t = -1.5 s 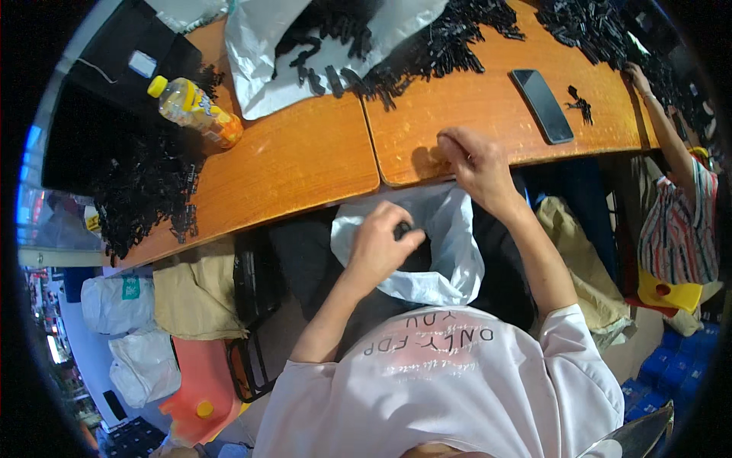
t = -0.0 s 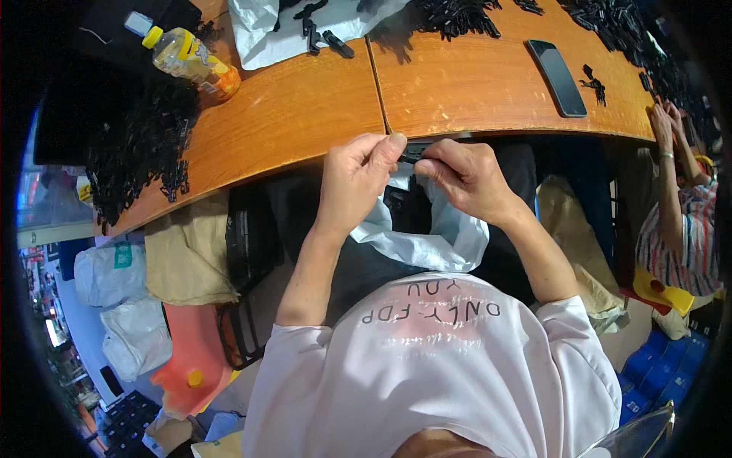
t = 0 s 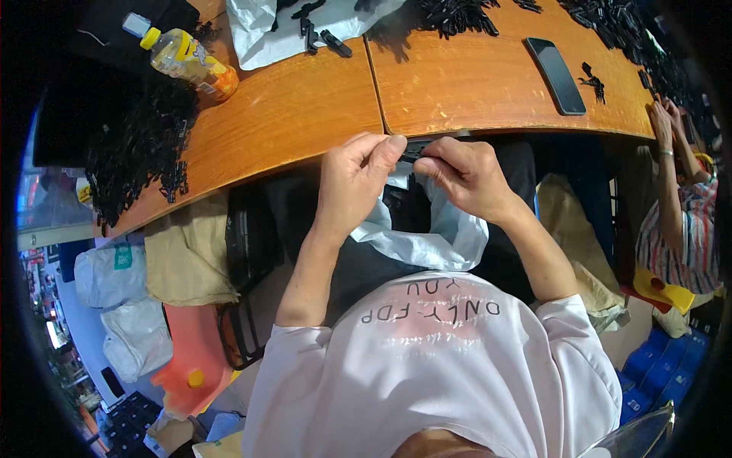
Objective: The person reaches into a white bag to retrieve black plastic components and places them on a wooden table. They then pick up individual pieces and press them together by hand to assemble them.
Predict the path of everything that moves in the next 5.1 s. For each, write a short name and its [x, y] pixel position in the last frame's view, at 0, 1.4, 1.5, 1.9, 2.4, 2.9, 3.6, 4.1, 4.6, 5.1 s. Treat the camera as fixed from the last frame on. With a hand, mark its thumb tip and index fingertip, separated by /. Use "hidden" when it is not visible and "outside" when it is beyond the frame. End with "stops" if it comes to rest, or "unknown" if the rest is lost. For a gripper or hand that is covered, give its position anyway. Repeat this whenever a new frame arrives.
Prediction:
black plastic clip body: [409, 150] [355, 142] [330, 133] hidden hidden hidden hidden hidden hidden hidden
black plastic clip body: [336, 44] [336, 44] [336, 44] [340, 54] [377, 88] [413, 152] [410, 169] [411, 184] [318, 145] hidden
small black plastic lever: hidden hidden hidden [404, 48] [440, 104] [426, 157] [423, 178] [426, 192] hidden hidden
left hand: [398, 139]/[395, 162] [340, 122]/[355, 121] [321, 93]/[332, 84] [332, 55]/[341, 41] [364, 108]/[362, 94] [406, 145]/[408, 155] [414, 181]/[395, 162] [421, 201]/[407, 174] [313, 99]/[318, 99] [315, 45]/[303, 37]
right hand: [419, 171]/[429, 165] [429, 138]/[427, 117] [429, 97]/[424, 80] [417, 71]/[412, 63] [455, 120]/[458, 105] [426, 172]/[435, 163] [421, 181]/[437, 147] [422, 211]/[434, 182] [435, 96]/[431, 76] [432, 65]/[438, 61]

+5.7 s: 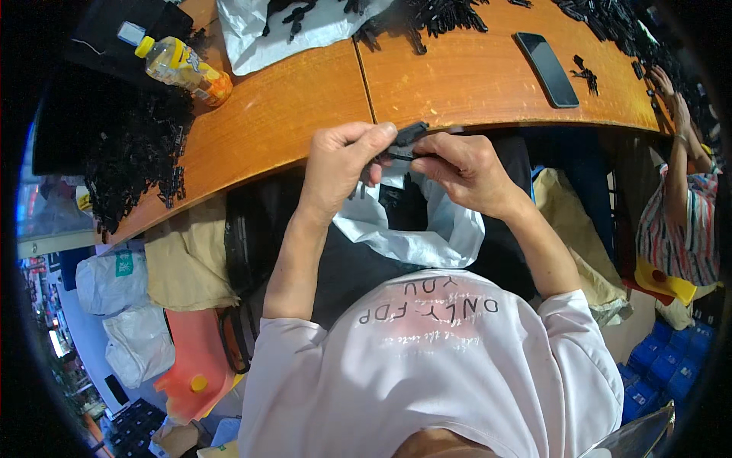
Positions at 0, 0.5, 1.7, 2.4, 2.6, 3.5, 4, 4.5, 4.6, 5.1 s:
black plastic clip body: [407, 135] [409, 166] [408, 184] hidden hidden hidden hidden hidden hidden hidden
black plastic clip body: hidden hidden hidden hidden hidden [358, 62] [366, 82] [396, 147] [399, 151] [393, 173]
small black plastic lever: [403, 157] [416, 175] [426, 189] hidden hidden hidden hidden hidden hidden hidden
small black plastic lever: hidden hidden hidden hidden [477, 31] [453, 62] [439, 102] [413, 156] [413, 160] [410, 177]
left hand: [388, 128]/[392, 146] [415, 206]/[406, 166] [411, 188]/[414, 169] [396, 149]/[402, 126] [325, 28]/[323, 22] [348, 69]/[342, 44] [369, 93]/[372, 80] [398, 166]/[400, 133] [401, 171]/[403, 137] [402, 182]/[396, 155]
right hand: [422, 166]/[423, 153] [424, 185]/[433, 168] [417, 208]/[430, 180] [481, 55]/[480, 35] [479, 42]/[481, 35] [471, 68]/[465, 60] [449, 118]/[451, 117] [415, 168]/[422, 163] [414, 173]/[425, 163] [403, 189]/[419, 160]

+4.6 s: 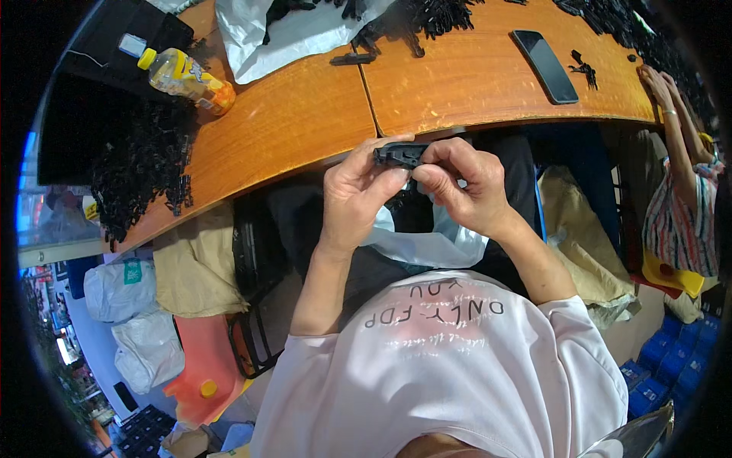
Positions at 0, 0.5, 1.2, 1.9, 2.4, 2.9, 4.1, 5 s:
black plastic clip body: [399, 153] [394, 176] [388, 168] hidden hidden hidden hidden hidden
black plastic clip body: [352, 60] [352, 60] [352, 60] [361, 62] [366, 112] [375, 129] [387, 221] [411, 196]
small black plastic lever: [414, 161] [412, 179] [408, 176] hidden hidden hidden hidden hidden
small black plastic lever: hidden hidden hidden [418, 38] [419, 48] [388, 142] [411, 210] [429, 202]
left hand: [403, 173]/[403, 139] [403, 184]/[397, 158] [380, 174]/[389, 152] [349, 72]/[347, 59] [362, 108]/[366, 105] [370, 138]/[377, 120] [379, 223]/[391, 179] [404, 197]/[414, 173]
right hand: [416, 175]/[426, 165] [404, 191]/[419, 162] [401, 196]/[415, 171] [434, 62]/[414, 47] [438, 55]/[430, 48] [405, 153]/[406, 143] [409, 225]/[425, 210] [417, 220]/[432, 206]

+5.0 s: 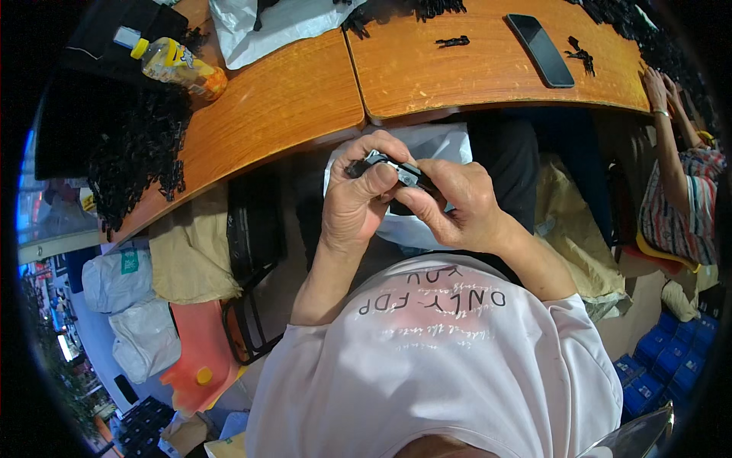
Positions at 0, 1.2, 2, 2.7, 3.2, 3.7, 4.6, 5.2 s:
large white sack with green stripe: [277, 25] [277, 25] outside outside outside stops
black plastic clip body: hidden hidden hidden hidden hidden [289, 61] [415, 137] [411, 168]
small black plastic lever: [453, 42] [460, 50] [449, 45] [443, 46] [427, 53] [432, 50] [429, 145] [426, 172]
bunch of black plastic parts: hidden outside outside outside outside [311, 0] stops
left hand: [389, 171]/[400, 149] [392, 123]/[397, 102] outside outside outside [280, 67]/[274, 59] [406, 146]/[406, 139] [413, 176]/[403, 159]
right hand: [404, 197]/[419, 183] [448, 45]/[463, 45] [451, 57]/[456, 49] [445, 57]/[447, 47] [439, 58]/[436, 52] [441, 58]/[442, 52] [430, 163]/[438, 148] [419, 187]/[423, 154]

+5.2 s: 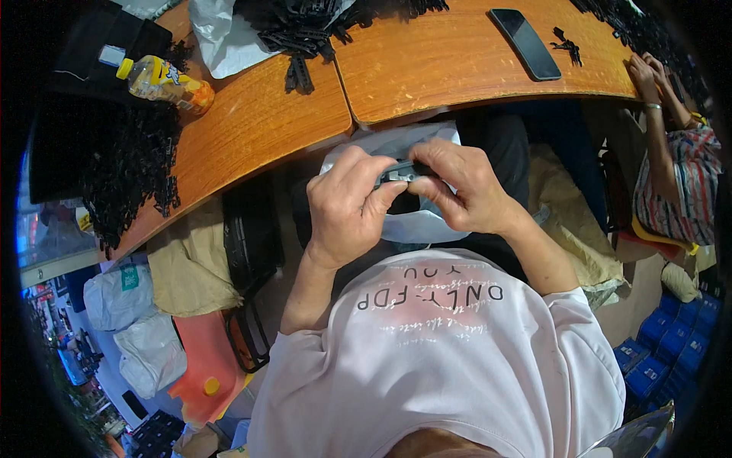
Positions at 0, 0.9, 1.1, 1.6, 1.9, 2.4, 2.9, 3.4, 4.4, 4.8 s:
white woven sack with rolled rim: [409, 212] [409, 212] [409, 212] [409, 212] [409, 212] [409, 212] [409, 212] [409, 212] [395, 194] [397, 198]
black plastic clip body: [399, 173] [342, 161] [257, 110] hidden hidden hidden hidden hidden hidden hidden
black plastic clip body: [292, 77] [292, 77] [292, 77] [291, 74] [278, 84] [318, 140] [374, 163] [369, 173] hidden hidden
black plastic clip body: [304, 78] [304, 78] [304, 78] [307, 80] [316, 130] hidden hidden hidden hidden hidden
small black plastic lever: hidden hidden hidden [450, 48] [470, 59] [414, 114] [390, 169] [385, 178] hidden hidden
left hand: [402, 180]/[390, 164] [329, 142]/[334, 131] [275, 92]/[278, 85] [292, 87]/[283, 86] [264, 94]/[261, 78] [334, 154]/[332, 128] [384, 181]/[381, 148] [380, 183]/[374, 160] [371, 215]/[377, 211] [367, 234]/[368, 232]
right hand: [409, 191]/[411, 158] [417, 136]/[410, 110] [455, 26]/[445, 6] [453, 57]/[457, 53] [475, 70]/[481, 66] [427, 130]/[427, 125] [395, 178]/[402, 171] [390, 184]/[401, 163] [415, 264]/[408, 252] [417, 212]/[414, 207]

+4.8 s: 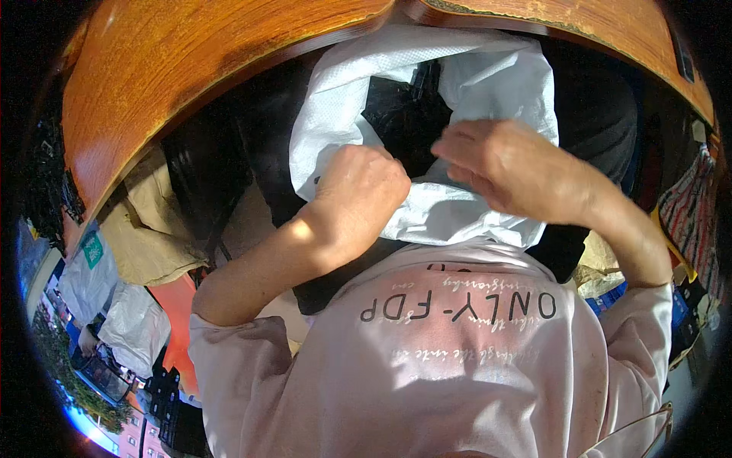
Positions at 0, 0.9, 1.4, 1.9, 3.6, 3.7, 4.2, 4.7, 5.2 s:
white woven sack with rolled rim: [426, 135] [414, 138] [420, 143] [423, 147] [434, 150] [434, 151] [431, 155] [433, 152] [438, 147]
left hand: [372, 190]/[373, 184] [351, 247]/[354, 238] [339, 256]/[342, 245] [356, 266]/[357, 259] [371, 278]/[370, 267] stops
right hand: [464, 174]/[458, 162] [418, 131]/[405, 124] [421, 135]/[413, 127] [464, 215]/[457, 200] [415, 152]/[414, 152] [416, 151]/[413, 146] [401, 140]/[379, 129] [410, 168]/[398, 155] [412, 140]/[409, 129]

